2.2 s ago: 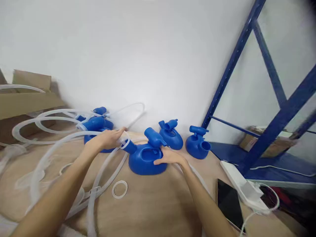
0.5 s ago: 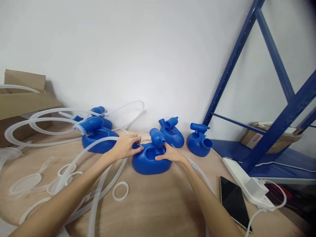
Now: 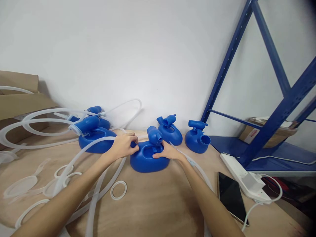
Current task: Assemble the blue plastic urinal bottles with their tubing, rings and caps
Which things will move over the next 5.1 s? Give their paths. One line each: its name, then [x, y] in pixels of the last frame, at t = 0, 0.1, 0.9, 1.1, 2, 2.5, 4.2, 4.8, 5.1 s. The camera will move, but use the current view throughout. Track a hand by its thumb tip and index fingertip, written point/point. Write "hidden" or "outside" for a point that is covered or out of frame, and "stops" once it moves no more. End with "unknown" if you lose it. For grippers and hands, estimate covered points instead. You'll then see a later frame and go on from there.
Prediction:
blue urinal funnel cup: [155, 136] [155, 136] [155, 135] [155, 137] [165, 125] [172, 122] [158, 134] [162, 133] [162, 133]
translucent tube with cap: [77, 157] [76, 157] [73, 159] [70, 155] stops
translucent lid with strap: [51, 189] [51, 189] [51, 189] [51, 189] [51, 189] [51, 189] [51, 189] [77, 186] [111, 163]
left hand: [137, 145]/[137, 145] [140, 143]/[136, 145] [136, 145]/[135, 146] [137, 143]/[138, 144] [116, 191]/[123, 182] [116, 194]/[121, 192] [91, 161]/[86, 167] [80, 186]/[91, 175] [118, 166]/[117, 155]
right hand: [151, 157]/[152, 134] [151, 157]/[152, 135] [151, 156]/[152, 135] [152, 149]/[156, 128] [160, 133]/[170, 117] [181, 129]/[167, 120] [158, 138]/[161, 129] [161, 137]/[165, 128] [164, 136]/[167, 127]

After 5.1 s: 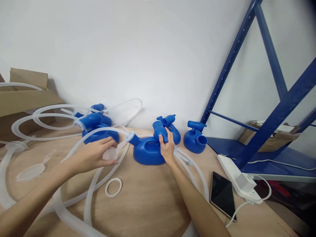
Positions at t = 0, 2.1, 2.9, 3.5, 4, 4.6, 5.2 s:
blue urinal funnel cup: [160, 131] [144, 139] [159, 140] [150, 138] [150, 139] [152, 141] [151, 146]
translucent lid with strap: [110, 155] hidden [135, 125] [134, 130] [133, 133] [136, 138] hidden
left hand: [117, 158]/[116, 149] [138, 111]/[143, 120] [143, 129]/[148, 100] [145, 129]/[157, 119] [148, 129]/[152, 129] [148, 134]/[156, 133] [146, 137]/[149, 144]

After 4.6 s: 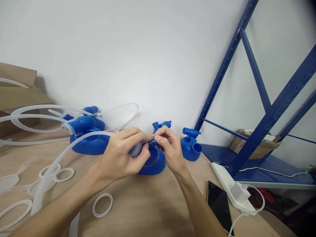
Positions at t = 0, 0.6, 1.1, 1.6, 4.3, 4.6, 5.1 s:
blue plastic urinal bottle: [152, 164] [152, 164] [152, 164] [152, 164] [146, 161] [149, 158] [166, 131]
blue urinal funnel cup: [150, 150] [149, 156] [149, 158] [155, 153] [147, 140] [150, 137] [185, 112]
translucent tube with cap: [67, 150] [67, 150] [67, 150] [67, 150] [67, 150] [67, 150] [105, 114]
translucent lid with strap: [136, 149] hidden hidden [141, 150] [148, 149] [149, 146] [183, 119]
left hand: [146, 143]/[155, 142] [144, 146]/[147, 153] [146, 151]/[147, 158] [154, 148]/[160, 142] [88, 195]/[103, 178] [92, 218]/[106, 190] [108, 166]/[116, 161]
right hand: [155, 134]/[156, 141] [153, 140]/[152, 144] [152, 144]/[151, 142] [157, 138]/[159, 141] [151, 157]/[151, 145] [155, 146]/[156, 145] [181, 125]/[181, 126]

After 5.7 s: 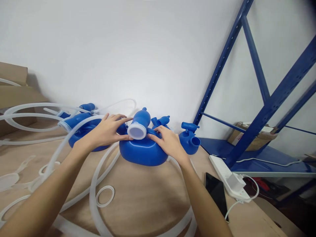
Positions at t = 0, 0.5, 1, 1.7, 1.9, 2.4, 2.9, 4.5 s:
blue plastic urinal bottle: [143, 149] [131, 166] [132, 171] [133, 166] stops
blue urinal funnel cup: [140, 122] [136, 141] [132, 147] [134, 143] [134, 143] [134, 143] [133, 144] [137, 142]
translucent tube with cap: [68, 137] [46, 143] [60, 149] [59, 143] [58, 143] [64, 143] [67, 143] [68, 141]
translucent lid with strap: [137, 132] [132, 154] [123, 156] hidden hidden hidden hidden hidden
left hand: [132, 137]/[133, 118] [127, 133]/[122, 137] [134, 128]/[132, 131] [125, 149]/[140, 133] [126, 151]/[140, 133] [126, 152]/[140, 134] [126, 152]/[140, 135] [130, 150]/[143, 131]
right hand: [149, 132]/[152, 133] [166, 135]/[171, 131] [178, 148]/[180, 143] [183, 142]/[175, 141] [189, 140]/[182, 139] [181, 140]/[175, 140] [176, 144]/[171, 143] [153, 128]/[159, 144]

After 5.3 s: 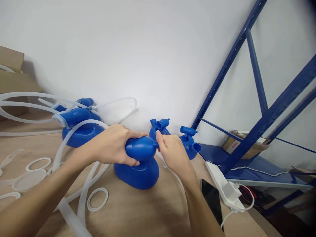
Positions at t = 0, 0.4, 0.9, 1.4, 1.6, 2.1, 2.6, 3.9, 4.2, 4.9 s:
blue plastic urinal bottle: [137, 172] [137, 172] [137, 172] [137, 172] [137, 172] [137, 172] [136, 171] [149, 105] [139, 114] [124, 128]
blue urinal funnel cup: [141, 148] [140, 137] [133, 134] [132, 133] [132, 133] [136, 133] [129, 146] [175, 85] [158, 97] [133, 114]
translucent tube with cap: [66, 140] [65, 138] [57, 140] [56, 139] [56, 139] [49, 143] [60, 141] [124, 148] [113, 158] [94, 174]
translucent tube with clip: [83, 196] [83, 196] [83, 196] [83, 196] [83, 196] [83, 196] [83, 196] [83, 196] [78, 190] [90, 190]
left hand: [138, 159]/[148, 134] [135, 144]/[145, 122] [133, 143]/[141, 118] [130, 141]/[139, 118] [129, 141]/[139, 117] [133, 138]/[143, 117] [133, 153]/[124, 143] [120, 111]/[121, 105] [113, 139]/[112, 129] [103, 166]/[112, 156]
right hand: [156, 130]/[161, 150] [167, 139]/[159, 136] [163, 136]/[156, 119] [159, 135]/[151, 121] [157, 135]/[150, 122] [157, 134]/[153, 120] [145, 161]/[146, 153] [161, 94]/[165, 103] unknown

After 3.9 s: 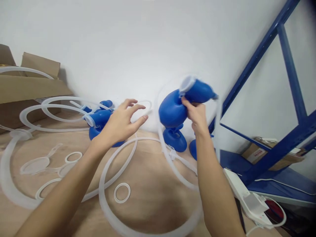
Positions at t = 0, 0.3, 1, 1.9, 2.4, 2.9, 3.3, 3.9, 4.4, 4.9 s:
blue plastic urinal bottle: [173, 110] [161, 117] [142, 130] [156, 132] stops
blue urinal funnel cup: [199, 91] [179, 102] [151, 117] [159, 121] stops
translucent tube with cap: [164, 153] [152, 160] [131, 171] stops
blue urinal bottle with funnel cup: [175, 139] [175, 139] [175, 139] [175, 139] [200, 155] [202, 160] [179, 156] [178, 157] [174, 160] [168, 161]
small white plastic ring: hidden hidden [89, 163] hidden hidden [123, 135] [147, 129] [148, 134] [150, 136] [145, 133]
translucent tube with clip: [102, 190] [106, 183] [115, 184] [101, 186] [94, 198] stops
left hand: [146, 116]/[144, 109] [133, 139]/[130, 130] [124, 163]/[130, 154] [127, 145]/[124, 143] unknown

